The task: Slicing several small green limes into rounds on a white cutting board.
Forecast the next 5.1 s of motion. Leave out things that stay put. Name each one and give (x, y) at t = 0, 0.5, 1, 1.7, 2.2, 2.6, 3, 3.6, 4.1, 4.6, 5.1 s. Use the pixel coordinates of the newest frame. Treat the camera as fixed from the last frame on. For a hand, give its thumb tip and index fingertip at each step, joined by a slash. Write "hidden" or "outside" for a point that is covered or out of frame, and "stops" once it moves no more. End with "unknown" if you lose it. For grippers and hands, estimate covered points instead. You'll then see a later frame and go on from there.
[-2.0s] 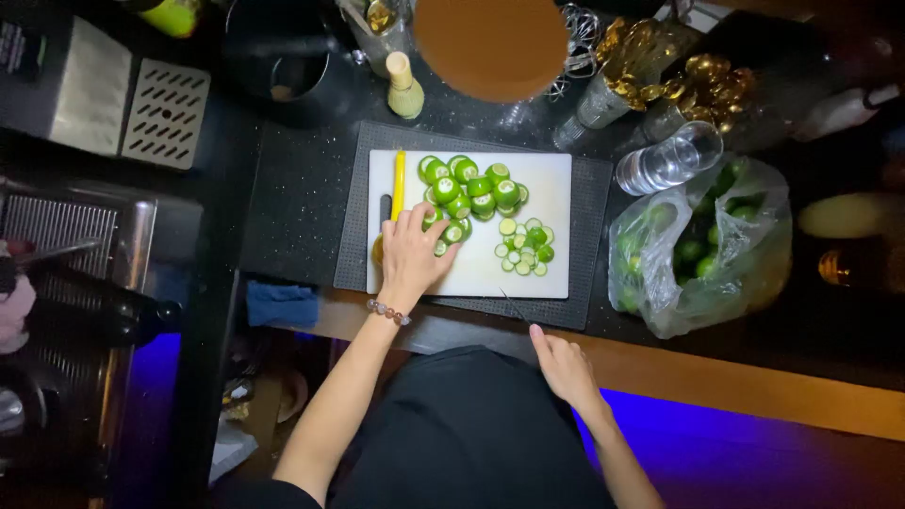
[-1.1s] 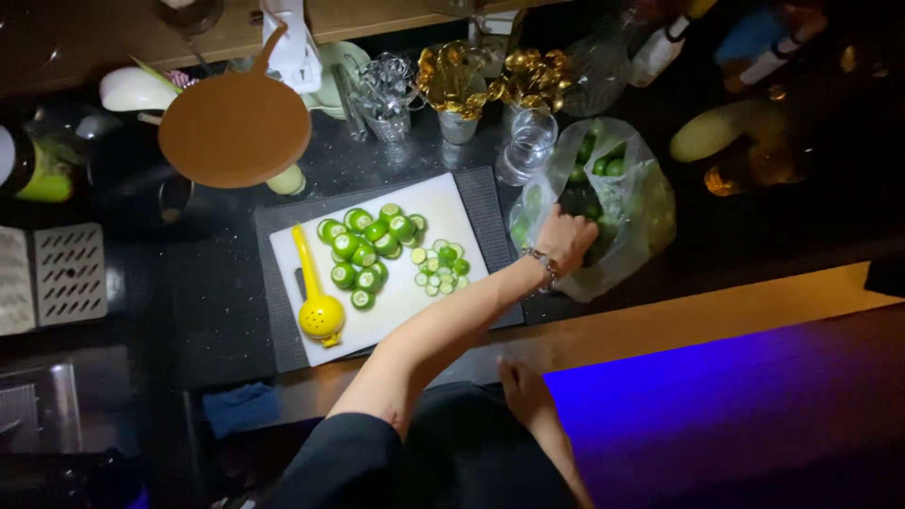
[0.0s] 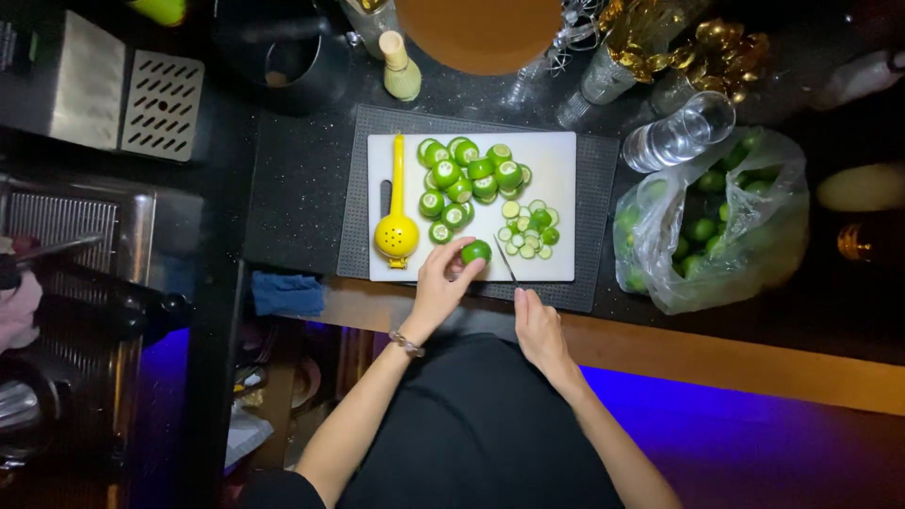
green lime: (477, 253) (477, 258) (478, 261) (476, 260) (491, 265) (489, 263) (490, 262) (489, 261) stops
left hand: (481, 265)/(475, 240) (482, 269)/(472, 252) (483, 273)/(472, 257) (479, 271)/(468, 257) (494, 282)/(486, 256) (492, 276)/(487, 253) (494, 273)/(485, 256) (490, 276)/(486, 255) (486, 272)/(479, 253) stops

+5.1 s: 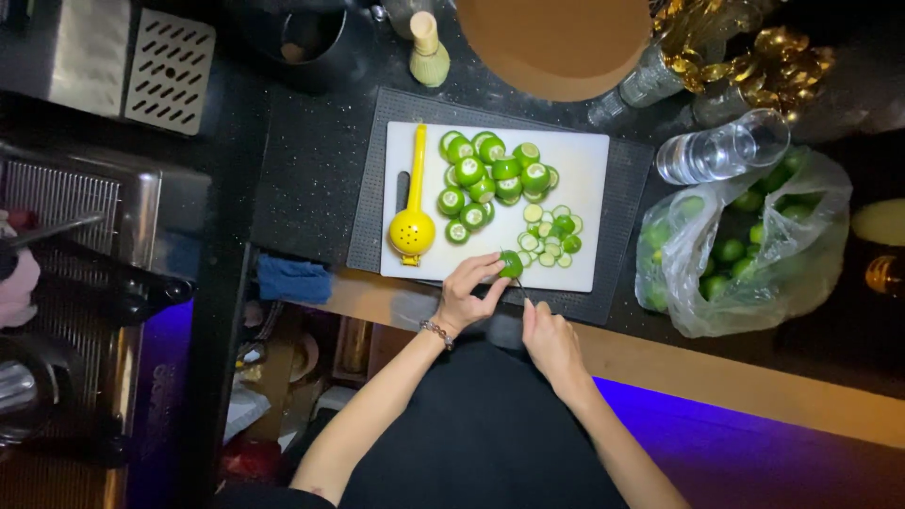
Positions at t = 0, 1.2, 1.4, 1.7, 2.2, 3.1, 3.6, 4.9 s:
small knife: (522, 288) (516, 290) (514, 289) (521, 299) (527, 295) (552, 275) (528, 292) hidden
green lime: (509, 264) (491, 264) (491, 263) (491, 268) (440, 160) hidden hidden hidden
green lime half: hidden (529, 257) (529, 257) (529, 257) (529, 257) (500, 266) (498, 261) hidden
left hand: (502, 279)/(498, 265) (494, 281)/(496, 244) (490, 282)/(493, 241) (492, 279)/(493, 243) (454, 172)/(432, 156) (504, 278)/(497, 247) (499, 275)/(493, 249) (668, 247)/(668, 238)
right hand: (527, 304)/(537, 323) (532, 308)/(533, 325) (526, 307)/(540, 324) (537, 321)/(552, 339) (548, 322)/(548, 335) (561, 292)/(565, 310) (546, 312)/(561, 329) (555, 333)/(559, 327)

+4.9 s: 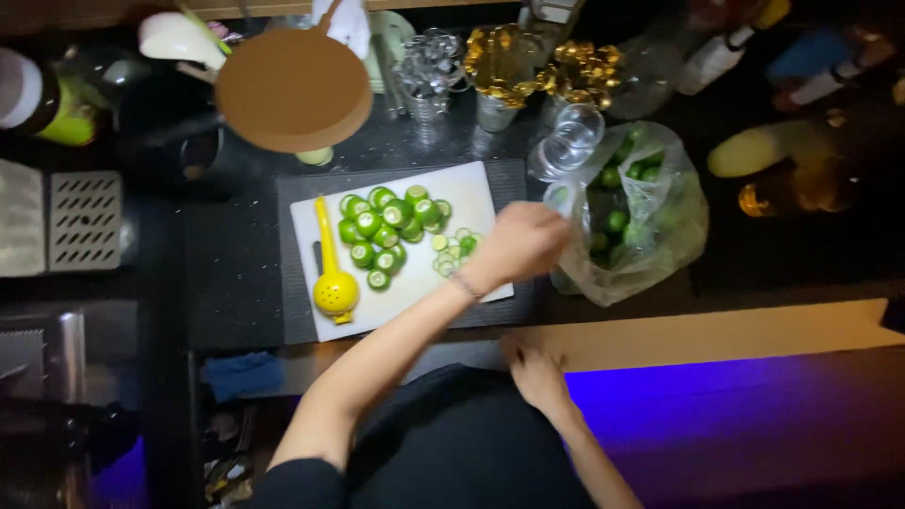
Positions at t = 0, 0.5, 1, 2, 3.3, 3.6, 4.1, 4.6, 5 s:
small knife: hidden hidden (474, 320) (447, 305) (467, 316) (468, 313) (459, 319) (446, 308) (463, 321)
green lime: hidden (599, 245) (421, 297) (431, 304) (437, 302) stops
left hand: (562, 242)/(560, 235) (595, 261)/(599, 228) (418, 304)/(417, 281) (435, 314)/(424, 304) (437, 314)/(428, 302) stops
right hand: (509, 350)/(515, 343) (501, 362)/(502, 363) (485, 331)/(493, 344) (458, 319)/(471, 334) (482, 335)/(487, 346) (483, 330)/(491, 348) (472, 333)/(482, 347) (460, 325)/(477, 341) (471, 333)/(489, 349)

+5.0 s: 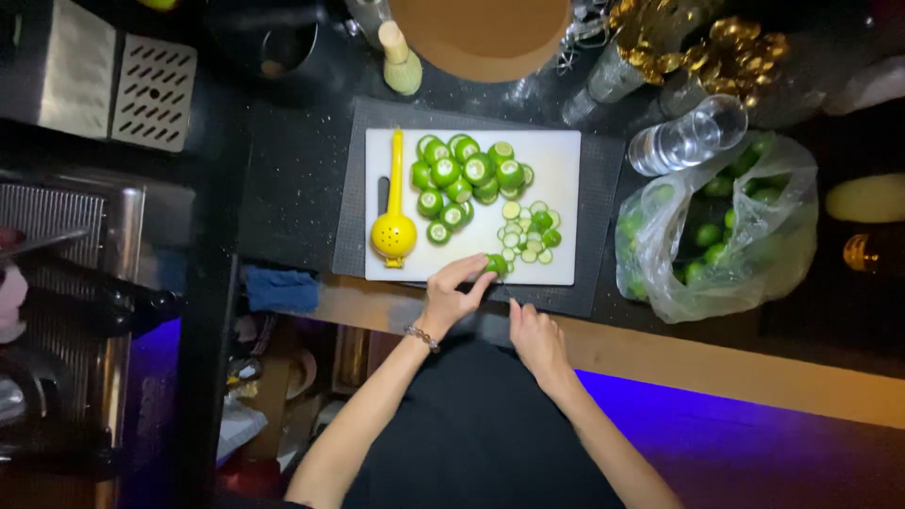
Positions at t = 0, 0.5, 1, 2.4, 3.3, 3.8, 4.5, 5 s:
small knife: (506, 290) (500, 289) (502, 297) (521, 279) (531, 290) (530, 308) hidden hidden
green lime: (495, 264) (471, 265) (470, 267) hidden hidden hidden hidden hidden
green lime half: hidden (518, 266) (518, 266) (477, 265) (458, 173) hidden hidden hidden
left hand: (490, 275)/(483, 260) (474, 279)/(471, 246) (467, 280)/(467, 260) (484, 275)/(471, 256) (468, 189)/(452, 164) (667, 239)/(678, 232) (683, 226)/(700, 213) (548, 273)/(564, 249)
right hand: (512, 304)/(525, 324) (518, 307)/(521, 324) (520, 315)/(531, 334) (536, 297)/(538, 313) (552, 317)/(551, 334) (540, 340)/(544, 341) (545, 328)/(549, 338) (532, 315)/(536, 327)

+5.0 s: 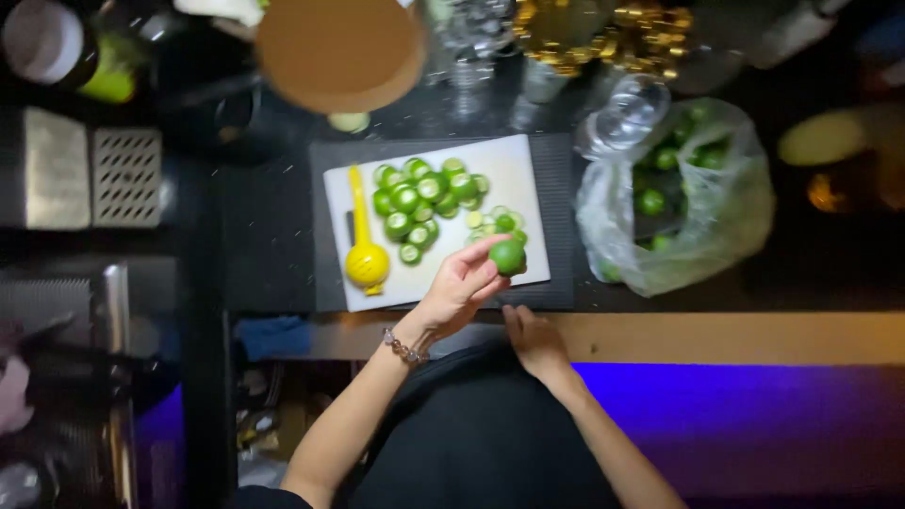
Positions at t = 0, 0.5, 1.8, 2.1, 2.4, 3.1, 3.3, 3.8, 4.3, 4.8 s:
small knife: hidden (491, 286) (469, 284) (485, 301) (491, 286) (478, 293) (478, 294) (481, 301) (483, 277) (481, 283)
green lime: (508, 256) (448, 266) (452, 280) (449, 285) (453, 292) (457, 288) (457, 288) (457, 286) (465, 278) (468, 274)
left hand: (493, 265)/(510, 240) (430, 264)/(440, 258) (458, 291)/(448, 280) (457, 293)/(446, 281) (461, 302)/(450, 281) (460, 299)/(452, 284) (461, 299)/(453, 285) (462, 300)/(454, 287) (464, 292)/(455, 275) (467, 288)/(459, 273)
right hand: (509, 311)/(517, 323) (507, 305)/(511, 323) (480, 299)/(490, 311) (497, 317)/(510, 333) (503, 304)/(509, 321) (494, 313)/(500, 328) (494, 315)/(501, 327) (490, 316)/(502, 332) (498, 298)/(505, 313) (493, 299)/(504, 315)

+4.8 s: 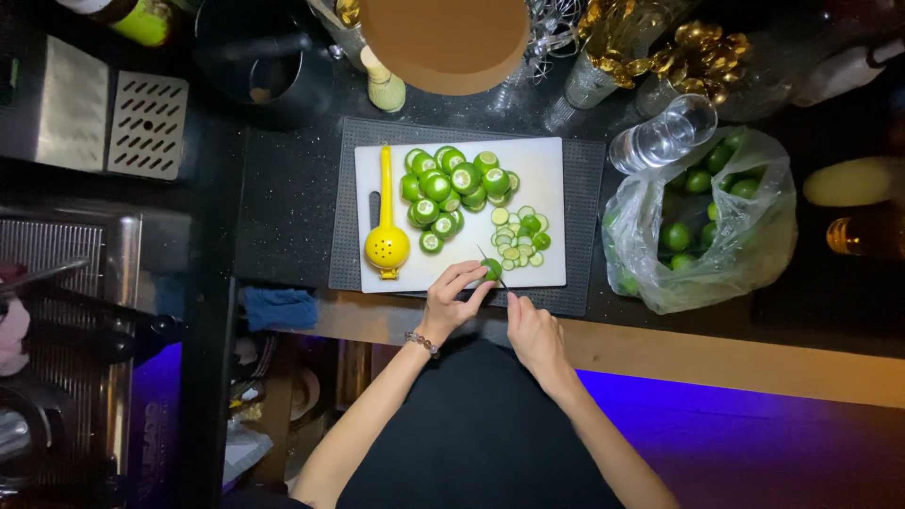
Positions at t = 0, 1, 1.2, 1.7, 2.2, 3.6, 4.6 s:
small knife: (501, 280) (505, 298) (502, 293) (496, 278) (490, 293) (516, 313) (494, 291)
green lime: (491, 270) (490, 269) (489, 265) (486, 262) (466, 273) (534, 172) (534, 172)
green lime half: hidden hidden hidden hidden (504, 259) (495, 256) (456, 273)
left hand: (488, 284)/(483, 268) (484, 279)/(478, 267) (484, 279)/(479, 265) (481, 272)/(474, 258) (469, 287)/(472, 247) (507, 261)/(484, 252) (461, 284)/(452, 263)
right hand: (511, 298)/(518, 315) (512, 313)/(522, 329) (508, 308)/(517, 326) (502, 295)/(510, 316) (512, 317)/(519, 332) (532, 332)/(535, 346) (516, 309)/(532, 326)

